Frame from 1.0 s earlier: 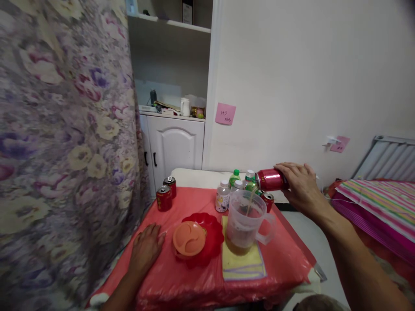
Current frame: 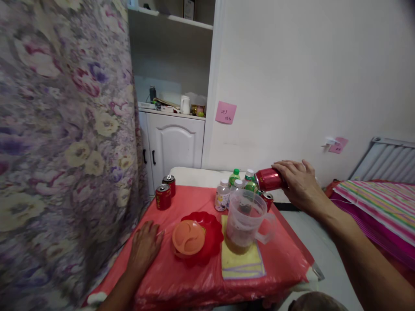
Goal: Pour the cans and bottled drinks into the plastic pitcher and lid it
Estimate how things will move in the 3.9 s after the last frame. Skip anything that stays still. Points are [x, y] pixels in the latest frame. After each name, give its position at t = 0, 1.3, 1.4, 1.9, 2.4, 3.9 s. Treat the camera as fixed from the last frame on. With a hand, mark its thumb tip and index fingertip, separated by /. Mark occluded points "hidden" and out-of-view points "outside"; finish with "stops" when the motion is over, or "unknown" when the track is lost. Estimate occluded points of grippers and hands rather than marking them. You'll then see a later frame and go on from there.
red drink can with yellow lettering: [270, 179] [255, 190] [255, 190] [253, 197] [253, 199] [257, 194]
left hand: [160, 232]/[158, 227] [159, 233]/[159, 234] [159, 233]/[159, 233] [159, 232]/[159, 234] [156, 242]/[158, 235] [154, 265]/[156, 255]
right hand: [285, 180]/[272, 169] [272, 185]/[254, 177] [272, 187]/[253, 180] [267, 191]/[250, 184] [266, 192]/[251, 186] [270, 191]/[255, 183]

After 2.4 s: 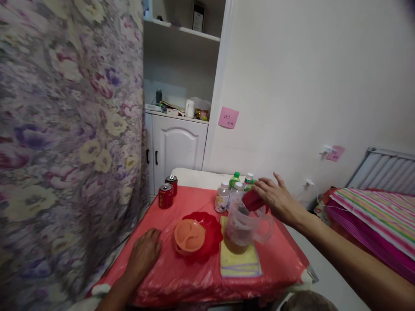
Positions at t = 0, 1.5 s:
left hand: [158, 239]/[160, 232] [156, 262]/[158, 252]

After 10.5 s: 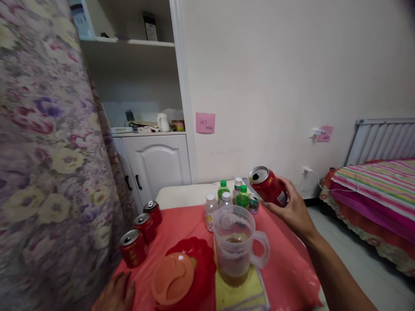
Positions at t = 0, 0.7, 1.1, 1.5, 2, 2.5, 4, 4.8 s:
red drink can with yellow lettering: [268, 187] [251, 200] [247, 203] stops
right hand: [263, 198]/[270, 176] [255, 213]/[253, 192] [253, 214]/[249, 194] [254, 213]/[248, 194] [256, 213]/[248, 193] [260, 211]/[249, 192] [261, 208]/[248, 190] [263, 207]/[249, 191]

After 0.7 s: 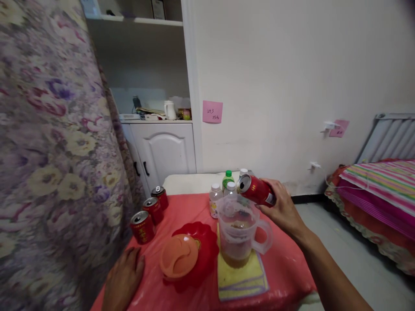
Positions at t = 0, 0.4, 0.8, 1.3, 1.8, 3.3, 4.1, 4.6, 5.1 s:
right hand: [259, 203]/[259, 182] [257, 204]/[255, 184] [258, 203]/[254, 184] [261, 203]/[254, 183] [264, 201]/[255, 182] [266, 198]/[254, 179] [268, 197]/[255, 181] [268, 196]/[255, 182] [271, 197]/[257, 181]

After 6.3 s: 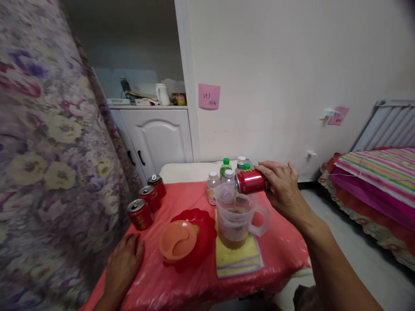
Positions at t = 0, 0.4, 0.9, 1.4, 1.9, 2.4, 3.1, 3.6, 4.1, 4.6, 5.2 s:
red drink can with yellow lettering: [253, 181] [253, 182] [253, 182] [254, 184] [257, 179] [257, 176] [252, 177] [243, 183] [235, 189] [238, 193] [240, 193]
left hand: [141, 240]/[139, 236] [141, 240]/[139, 236] [141, 240]/[139, 236] [140, 241]/[138, 236] [138, 242]/[138, 237] [131, 245]/[137, 243] [133, 246]/[141, 245] stops
right hand: [270, 182]/[255, 169] [271, 183]/[255, 169] [272, 183]/[255, 169] [273, 184]/[256, 169] [274, 180]/[258, 166] [277, 176]/[259, 163] [268, 172]/[253, 163] [261, 174]/[241, 168] [249, 180]/[227, 175] [249, 183]/[230, 179] [255, 184]/[234, 180]

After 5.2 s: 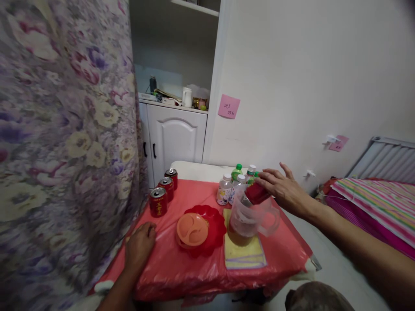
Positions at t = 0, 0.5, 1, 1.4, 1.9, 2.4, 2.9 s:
red drink can with yellow lettering: [258, 193] [263, 192] [264, 192] [264, 193] [284, 186] [244, 244] [210, 253]
left hand: [151, 228]/[155, 229] [153, 228]/[156, 229] [159, 250]/[156, 239] [167, 262]/[164, 244] unknown
right hand: [272, 186]/[254, 181] [281, 187]/[263, 179] [279, 190]/[264, 180] [280, 190]/[265, 181] [281, 200]/[285, 175] [253, 274]/[235, 231] [232, 291]/[229, 240]

